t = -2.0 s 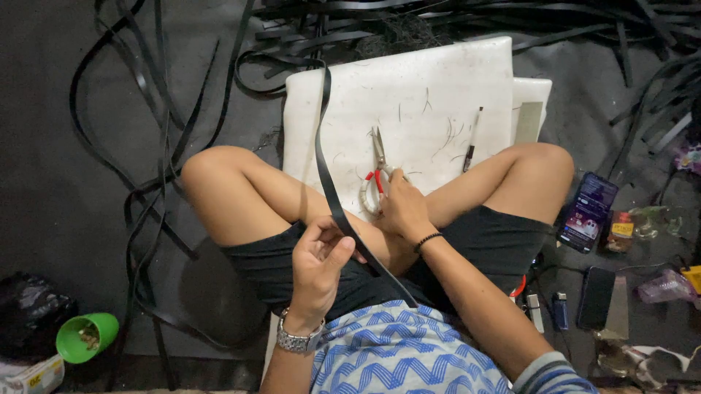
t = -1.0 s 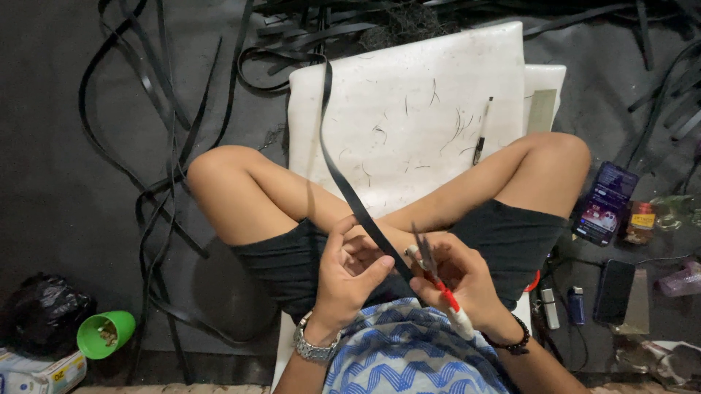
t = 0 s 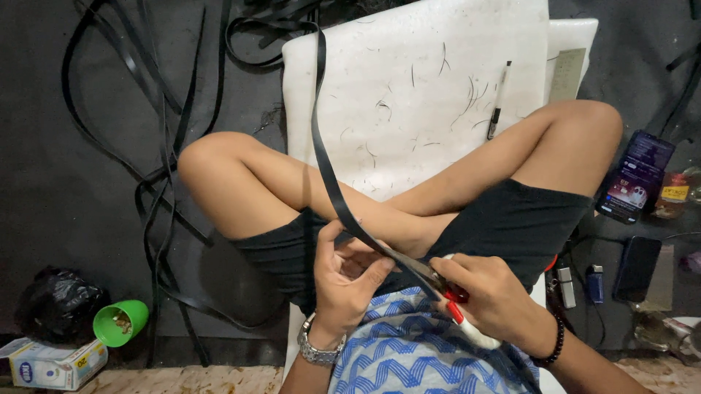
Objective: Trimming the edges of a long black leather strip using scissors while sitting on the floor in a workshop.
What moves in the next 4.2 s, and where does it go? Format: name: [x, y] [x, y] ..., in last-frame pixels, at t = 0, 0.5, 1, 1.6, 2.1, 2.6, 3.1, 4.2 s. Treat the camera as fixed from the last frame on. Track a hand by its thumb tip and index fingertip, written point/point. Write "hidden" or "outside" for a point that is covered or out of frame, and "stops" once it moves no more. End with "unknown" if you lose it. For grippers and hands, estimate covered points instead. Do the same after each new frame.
red and white handled scissors: [445, 293] [444, 294] [452, 293] [436, 298] [441, 296] [441, 289] [442, 260] [423, 232]
long black leather strip: [315, 126] [317, 128] [337, 132] [315, 128] [321, 129] [331, 124] [322, 109] [308, 100]
left hand: [389, 266]/[356, 218] [393, 267]/[360, 222] [393, 276]/[384, 237] [382, 263]/[371, 248] [389, 263]/[377, 249] [398, 260]/[387, 246] [370, 213]/[370, 199] [384, 211]/[369, 179]
right hand: [428, 304]/[429, 272] [428, 296]/[434, 276] [426, 292]/[427, 283] [421, 304]/[421, 273] [428, 296]/[435, 285] [428, 285]/[435, 280] [421, 262]/[413, 252] [410, 239]/[409, 219]

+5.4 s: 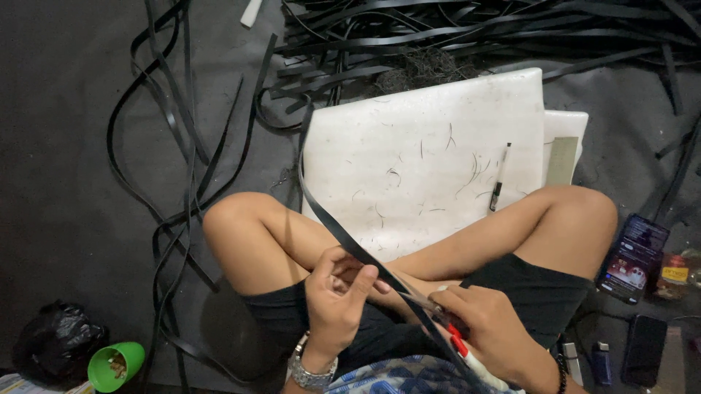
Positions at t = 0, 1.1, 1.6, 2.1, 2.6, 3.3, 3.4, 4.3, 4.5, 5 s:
red and white handled scissors: [447, 326] [440, 324] [450, 329] [444, 334] [441, 335] [449, 331] [444, 338] [555, 353] [562, 346] [465, 208]
long black leather strip: [309, 197] [285, 206] [315, 204] [298, 213] [287, 218] [297, 217] [308, 216] [337, 269] [320, 273] [313, 247]
left hand: [373, 271]/[365, 253] [386, 283]/[373, 274] [390, 286]/[388, 264] [389, 282]/[381, 273] [391, 290]/[380, 278] [398, 296]/[384, 263] [375, 283]/[373, 254] [155, 182]/[165, 174] [94, 178]/[97, 167] outside
right hand: [438, 328]/[429, 303] [431, 320]/[438, 317] [436, 330]/[437, 326] [431, 333]/[430, 306] [435, 330]/[441, 320] [426, 325]/[430, 321] [428, 335]/[429, 329] [566, 374]/[553, 363] [573, 364]/[560, 355] [454, 214]/[456, 210]

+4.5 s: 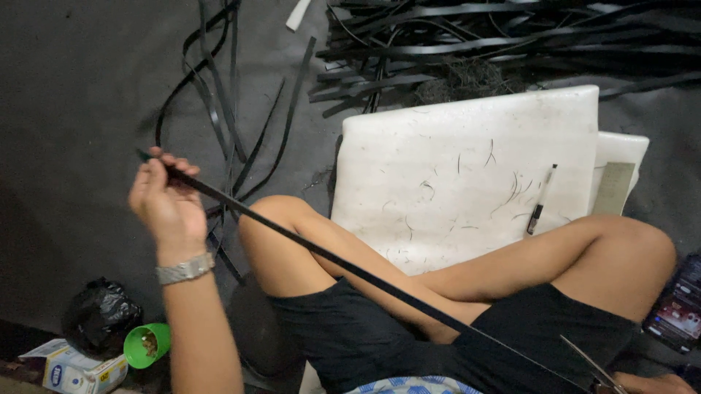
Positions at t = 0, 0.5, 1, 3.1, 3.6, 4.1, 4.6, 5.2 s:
red and white handled scissors: [600, 372] [505, 215] [479, 176] [490, 212] [490, 212] [480, 195] [495, 194] [509, 183]
long black leather strip: [350, 268] [348, 244] [403, 172] [563, 203] hidden hidden hidden hidden
long black leather strip: [233, 142] [233, 142] [233, 142] [233, 142] [233, 142] [233, 142] [233, 142] [212, 194]
left hand: [152, 160]/[155, 150] outside/[61, 196] [453, 239]/[465, 256] unknown
right hand: [612, 393]/[598, 382] [494, 222]/[497, 217] [511, 196]/[495, 184] outside outside [481, 216]/[497, 190] [478, 220]/[498, 190] [485, 212]/[514, 187]

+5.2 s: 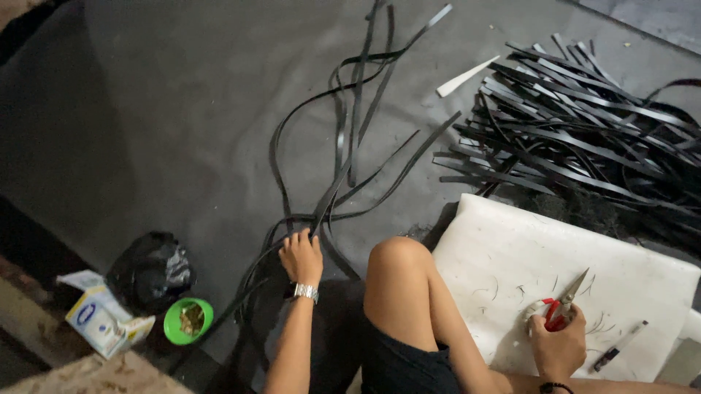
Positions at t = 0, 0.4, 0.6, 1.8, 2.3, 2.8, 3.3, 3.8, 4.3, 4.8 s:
red and white handled scissors: [561, 306] [556, 311] [555, 310] [636, 358] [636, 358] [636, 358] [636, 358] [636, 358] [565, 331] outside
long black leather strip: [326, 199] [335, 201] [347, 210] outside outside outside outside [624, 228] [609, 239] [620, 252]
left hand: [314, 239]/[307, 231] [315, 263]/[312, 261] [324, 277]/[322, 274] [501, 217]/[461, 204] [604, 87]/[620, 86] [686, 68]/[700, 78] [668, 40]/outside [554, 360]/[558, 363] [547, 381]/[540, 348] outside/[539, 318]
right hand: [534, 325]/[568, 313] [537, 323]/[573, 312] [538, 323]/[573, 312] outside outside outside outside [576, 392]/[565, 377] [546, 343]/[572, 334] outside/[577, 370]

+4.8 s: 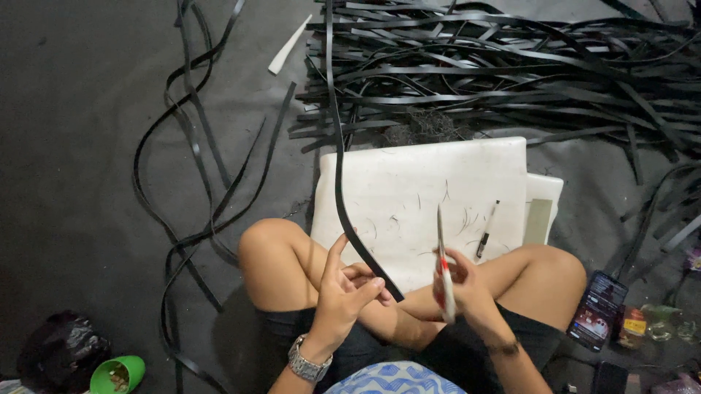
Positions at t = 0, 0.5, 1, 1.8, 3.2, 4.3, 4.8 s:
red and white handled scissors: [444, 268] [435, 340] [435, 336] [439, 340] [445, 337] stops
long black leather strip: [340, 153] [341, 172] [341, 175] [345, 176] [357, 183] [356, 164] [359, 166]
left hand: [378, 281]/[351, 228] [389, 302]/[356, 243] [385, 300]/[351, 247] [386, 305]/[350, 252] [399, 322]/[365, 267] [388, 279]/[384, 271] [389, 288]/[380, 285]
right hand: [433, 278]/[432, 254] [414, 346]/[418, 322] [411, 343]/[418, 326] [415, 347]/[421, 328] [417, 348]/[424, 331] [431, 345]/[431, 331] [426, 345]/[427, 327]

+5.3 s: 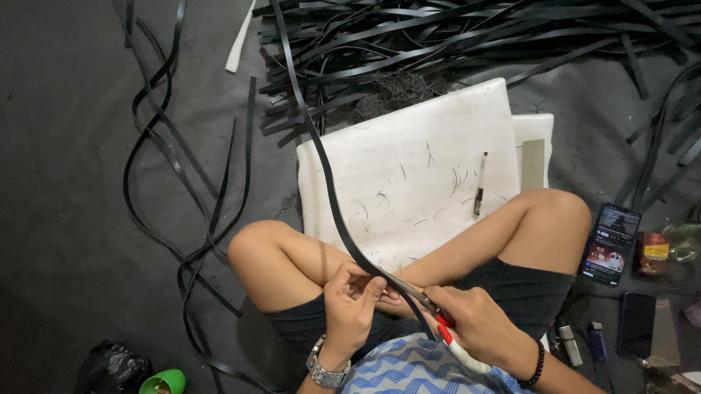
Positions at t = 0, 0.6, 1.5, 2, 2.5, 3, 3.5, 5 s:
red and white handled scissors: [439, 317] [438, 316] [452, 306] [448, 315] [433, 316] [434, 316] [444, 305] [432, 309]
long black leather strip: [322, 153] [327, 154] [329, 159] [323, 159] [327, 161] [328, 164] stops
left hand: [383, 281]/[374, 280] [390, 285]/[382, 282] [397, 288]/[390, 286] [370, 270]/[367, 263] [379, 276]/[371, 274] [381, 281]/[374, 278] [386, 284]/[379, 281] [382, 280]/[377, 276]
right hand: [423, 317]/[427, 305] [422, 316]/[428, 309] [427, 301]/[424, 306] [429, 311]/[435, 307] [418, 315]/[426, 307] [419, 314]/[424, 305] [420, 304]/[430, 310] [415, 305]/[430, 304]

